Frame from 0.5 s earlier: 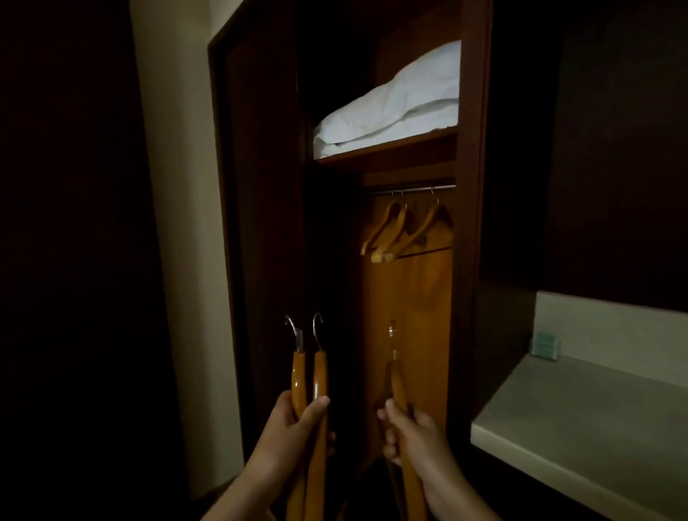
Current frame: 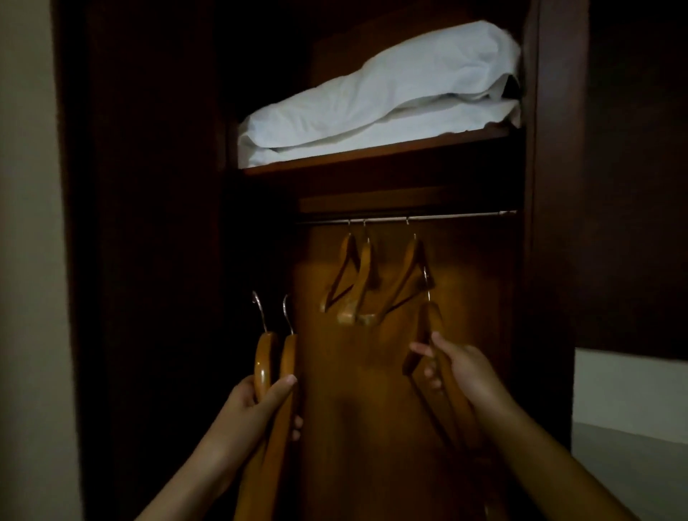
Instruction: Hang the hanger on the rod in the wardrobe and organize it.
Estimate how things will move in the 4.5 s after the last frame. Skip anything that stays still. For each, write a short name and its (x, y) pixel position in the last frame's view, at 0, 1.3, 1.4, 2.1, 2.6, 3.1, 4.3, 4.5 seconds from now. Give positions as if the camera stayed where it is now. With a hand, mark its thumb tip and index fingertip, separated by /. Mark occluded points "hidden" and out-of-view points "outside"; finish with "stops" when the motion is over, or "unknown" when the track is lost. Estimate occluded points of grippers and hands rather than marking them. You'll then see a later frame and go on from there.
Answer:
pair of wooden hangers: (272, 408) (302, 252) (305, 251) (308, 257) (300, 257) (315, 269) (339, 279) (348, 279)
slim wooden hanger: (444, 371) (461, 263) (461, 264) (458, 268) (460, 270) (460, 271) (420, 285) (424, 286)
slim wooden hanger: (340, 271) (340, 271) (340, 271) (340, 271) (340, 271) (340, 271) (349, 279) (358, 278)
left hand: (291, 379)/(293, 389) (316, 222)/(319, 233) (320, 223)/(322, 235) (323, 235)/(323, 247) (318, 229)/(326, 244) (324, 234)/(332, 257) (348, 249)/(355, 260) (357, 249)/(364, 258)
right hand: (432, 335)/(414, 344) (444, 241)/(449, 244) (443, 242)/(448, 245) (442, 247)/(447, 249) (443, 248)/(449, 251) (443, 248)/(449, 251) (413, 252)/(408, 262) (417, 252)/(411, 262)

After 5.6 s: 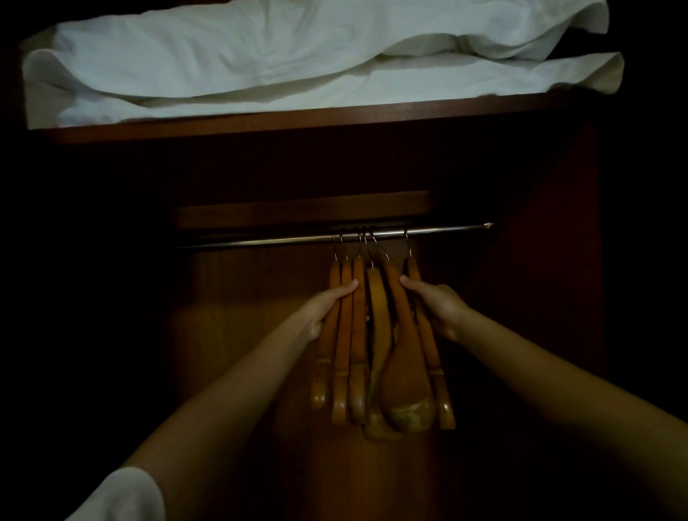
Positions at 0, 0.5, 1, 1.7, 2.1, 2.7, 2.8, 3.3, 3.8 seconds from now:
pair of wooden hangers: (335, 333) (336, 331) (333, 331) (355, 328) (350, 328) stops
slim wooden hanger: (359, 333) (357, 332) (355, 332) (374, 328) (372, 329) stops
pale wide wooden hanger: (380, 346) (379, 343) (377, 343) (394, 339) (390, 339) stops
broad brown wooden suit hanger: (405, 344) (404, 339) (402, 337) (432, 336) (423, 338) stops
left hand: (362, 285)/(361, 298) (355, 294)/(361, 306) (354, 311)/(363, 324) (364, 318)/(363, 315) (358, 316)/(363, 318) (359, 317)/(363, 318) (360, 316)/(363, 319) (347, 308)/(368, 320) (346, 310)/(368, 320)
right hand: (398, 278)/(400, 291) (392, 293)/(411, 289) (387, 313)/(419, 300) (406, 311)/(426, 300) (404, 311)/(425, 298) (401, 311)/(424, 298) (402, 312)/(425, 298) (420, 306)/(413, 304) (420, 305)/(412, 304)

